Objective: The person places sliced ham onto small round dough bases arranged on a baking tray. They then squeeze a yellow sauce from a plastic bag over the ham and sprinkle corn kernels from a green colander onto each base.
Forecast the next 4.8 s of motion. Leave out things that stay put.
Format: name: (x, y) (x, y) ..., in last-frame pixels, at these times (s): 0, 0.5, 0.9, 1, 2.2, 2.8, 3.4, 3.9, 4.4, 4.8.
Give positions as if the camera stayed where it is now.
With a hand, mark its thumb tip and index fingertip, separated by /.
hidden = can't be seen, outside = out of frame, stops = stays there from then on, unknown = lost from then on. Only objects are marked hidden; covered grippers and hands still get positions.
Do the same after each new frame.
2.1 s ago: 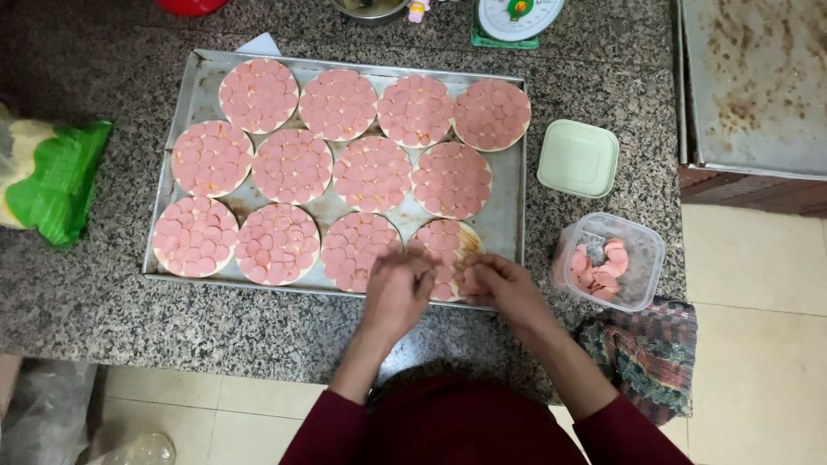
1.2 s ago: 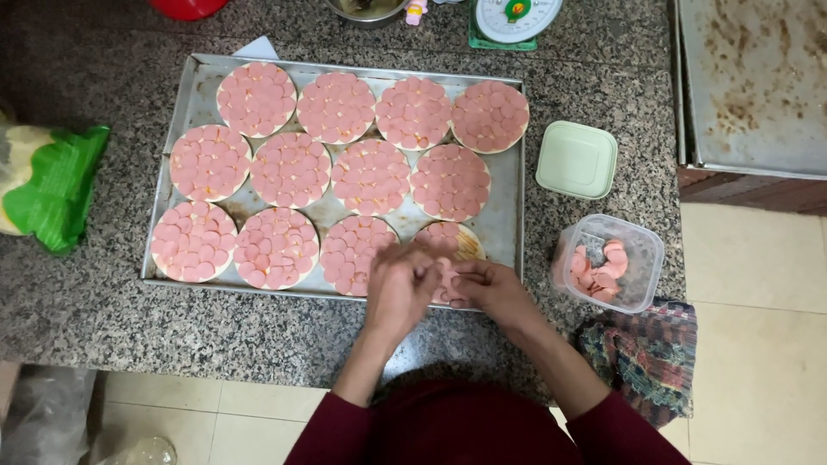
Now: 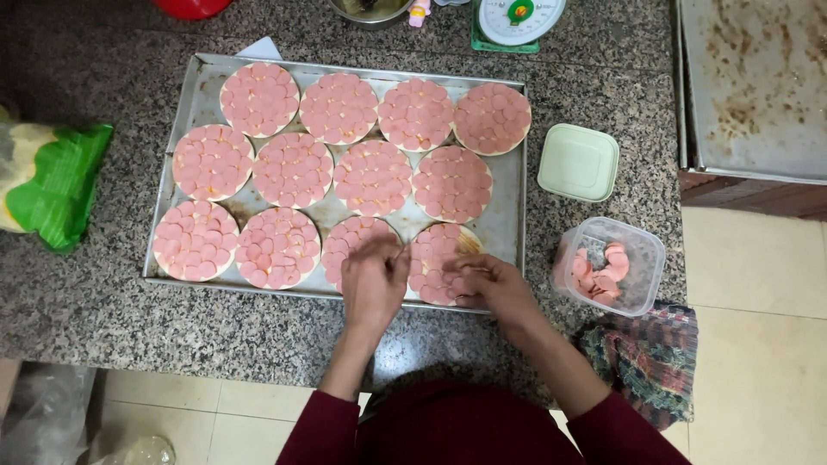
small stack of ham slices: (455, 273) (459, 269) (463, 263) (470, 264) (493, 261) (493, 265) (498, 266) (495, 266) hidden hidden
left hand: (410, 255)/(405, 268) (422, 269)/(413, 275) (458, 266)/(456, 258) (467, 264)/(465, 257) (460, 233)/(453, 233) (457, 241)/(462, 237) (471, 245)/(462, 248) (482, 249)/(474, 253) (459, 252)/(458, 250) (472, 260)/(465, 263)
right hand: (460, 275)/(455, 263) (467, 272)/(465, 250) (469, 263)/(467, 251) (472, 263)/(469, 252) (499, 258)/(492, 251) (500, 265)/(491, 255) (504, 265)/(497, 255) (501, 264)/(494, 258) (508, 270)/(498, 260) (516, 272)/(505, 262)

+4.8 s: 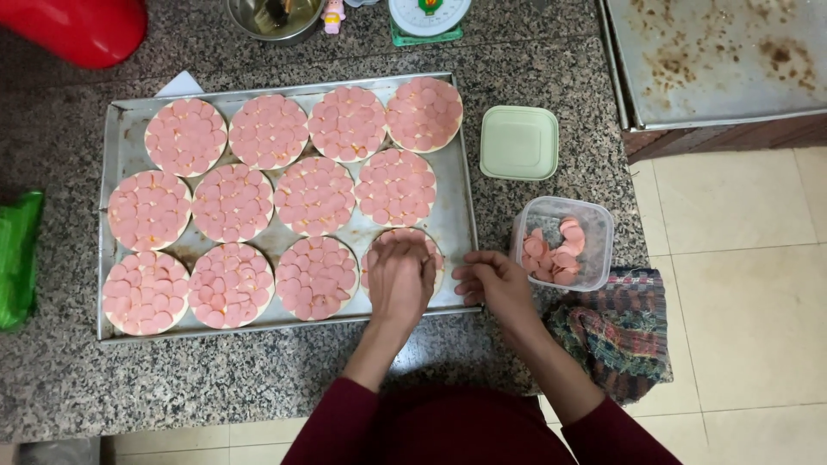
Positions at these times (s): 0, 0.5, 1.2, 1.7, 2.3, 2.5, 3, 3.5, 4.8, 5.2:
small stack of ham slices: hidden hidden hidden (560, 230) (462, 266) (462, 265) (471, 274) (468, 277) (464, 288) (461, 287)
left hand: (432, 261)/(425, 266) (435, 259)/(424, 258) (438, 258)/(436, 259) (451, 265)/(440, 276) (460, 271)/(458, 267) (453, 265)/(449, 268) (419, 280)/(414, 286) (435, 278)/(426, 283) (423, 291)/(414, 295) (422, 290)/(413, 293)
right hand: (474, 268)/(463, 259) (488, 257)/(475, 250) (526, 255)/(530, 244) (569, 217)/(555, 222) (471, 264)/(455, 253) (471, 262)/(456, 253) (480, 271)/(467, 263) (474, 277)/(469, 270) (463, 285)/(463, 274) (460, 283)/(459, 273)

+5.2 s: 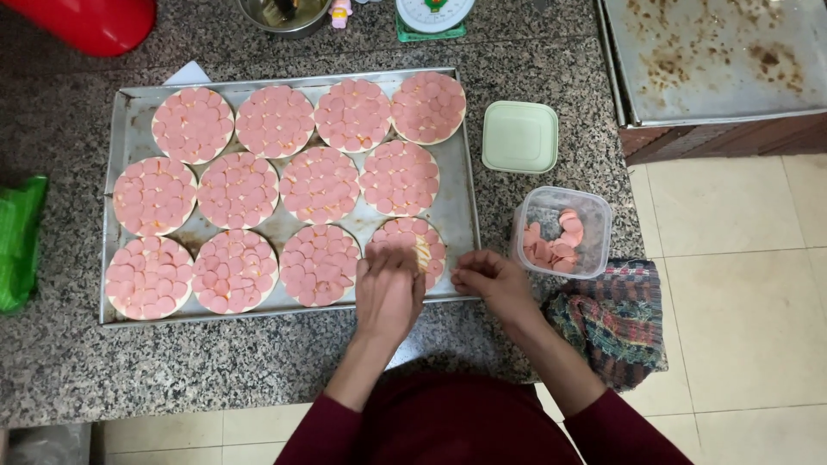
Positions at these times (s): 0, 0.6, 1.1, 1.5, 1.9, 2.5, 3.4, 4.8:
small stack of ham slices: (460, 276) (437, 274) hidden hidden hidden hidden hidden hidden
left hand: (422, 277)/(414, 281) (418, 291)/(414, 298) (417, 282)/(409, 284) (407, 273)/(399, 278) (415, 293)/(415, 288) (413, 295)/(413, 291) (423, 296)/(427, 288) (482, 250)/(484, 232)
right hand: (459, 272)/(458, 263) (444, 284)/(436, 277) (443, 289)/(428, 283) (445, 289)/(429, 282) (463, 269)/(449, 261) (498, 245)/(484, 237) (611, 203)/(599, 194) (491, 247)/(488, 231)

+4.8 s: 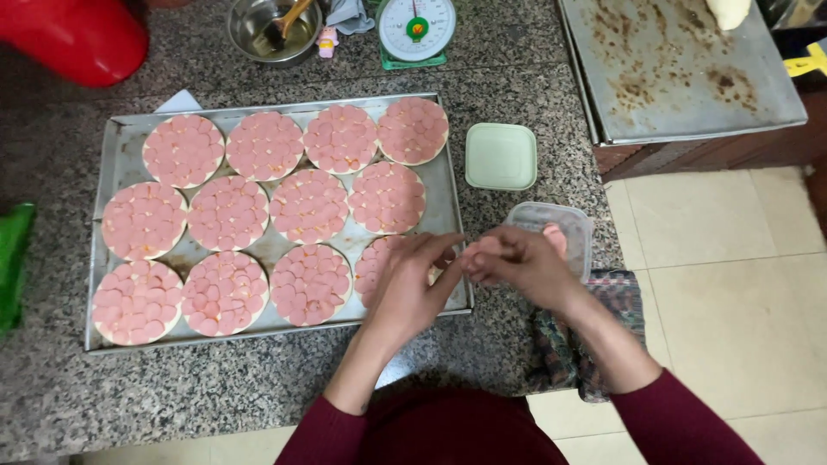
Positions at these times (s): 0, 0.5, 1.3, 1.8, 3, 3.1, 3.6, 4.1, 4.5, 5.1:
small stack of ham slices: (476, 254) (430, 271) (451, 270) (440, 272) (445, 269) (445, 269) (445, 269) (425, 279) (442, 279) (445, 278)
left hand: (466, 263)/(468, 245) (425, 273)/(424, 266) (410, 256)/(405, 262) (422, 257)/(416, 256) (394, 275)/(394, 274) (403, 277)/(404, 275) (408, 271)/(402, 274) (422, 273)/(421, 270) (414, 290)/(411, 297) (399, 282)/(391, 288)
right hand: (475, 260)/(472, 244) (433, 264)/(427, 268) (449, 272)/(447, 268) (448, 260)/(436, 267) (451, 262)/(442, 266) (454, 262)/(444, 269) (453, 268)/(447, 264) (433, 276)/(428, 266) (450, 273)/(444, 266) (454, 277)/(440, 270)

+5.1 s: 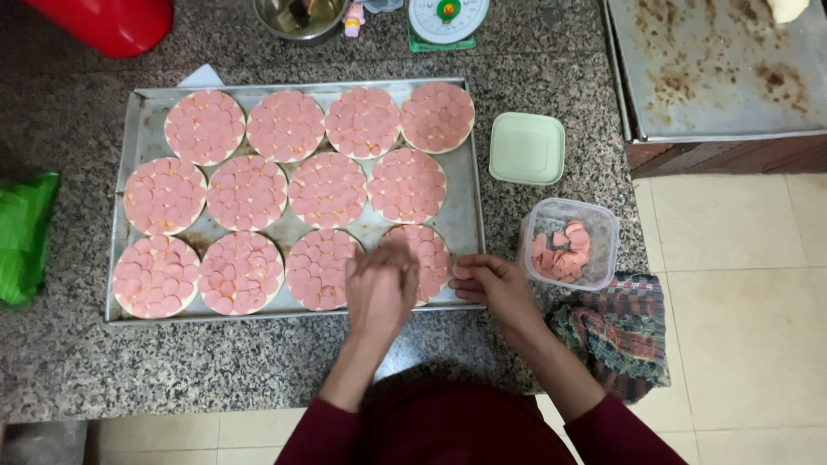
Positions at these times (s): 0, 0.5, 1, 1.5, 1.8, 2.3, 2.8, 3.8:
clear plastic ham container: (569, 244) (569, 244) (569, 244) (619, 229) (622, 219) stops
pale green container lid: (527, 149) (527, 149) (527, 149) (527, 149) (527, 149) (527, 149) (537, 131) (618, 207)
small stack of ham slices: (461, 271) (541, 228) hidden hidden hidden hidden hidden hidden
left hand: (415, 272)/(406, 277) (339, 267)/(338, 267) (448, 284)/(449, 282) (551, 324)/(529, 299) (564, 311)/(540, 284) (538, 210)/(532, 202) (537, 167)/(537, 156) (624, 201)/(580, 169)
right hand: (471, 270)/(456, 263) (559, 233)/(542, 214) (655, 225)/(635, 224) (642, 236)/(611, 224) (650, 236)/(631, 204) (644, 222)/(626, 213) (682, 195)/(674, 198) (651, 214)/(650, 240)

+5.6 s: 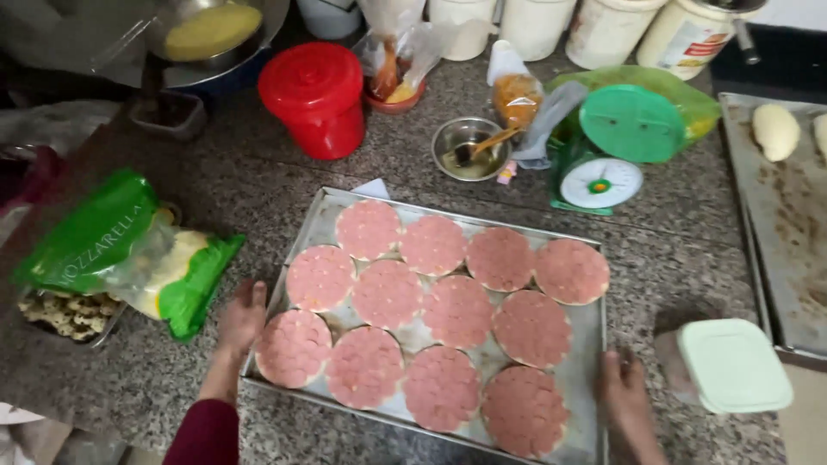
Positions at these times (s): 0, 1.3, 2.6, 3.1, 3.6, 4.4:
baking tray of ham-topped dough rounds: (433, 325) (450, 364) stops
plastic piping bag of yellow sauce: (408, 80) (407, 60) (685, 399) outside (635, 377) (532, 423)
left hand: (262, 285)/(259, 288) (410, 54)/(415, 54) (696, 414)/(701, 437) (734, 446)/outside (611, 392)/(616, 302) (447, 305)/(489, 386)
right hand: (610, 356)/(621, 353) (579, 263)/(588, 264) (662, 248)/(651, 278) (707, 381)/(690, 368) (634, 351)/(633, 317) (579, 429)/(574, 410)

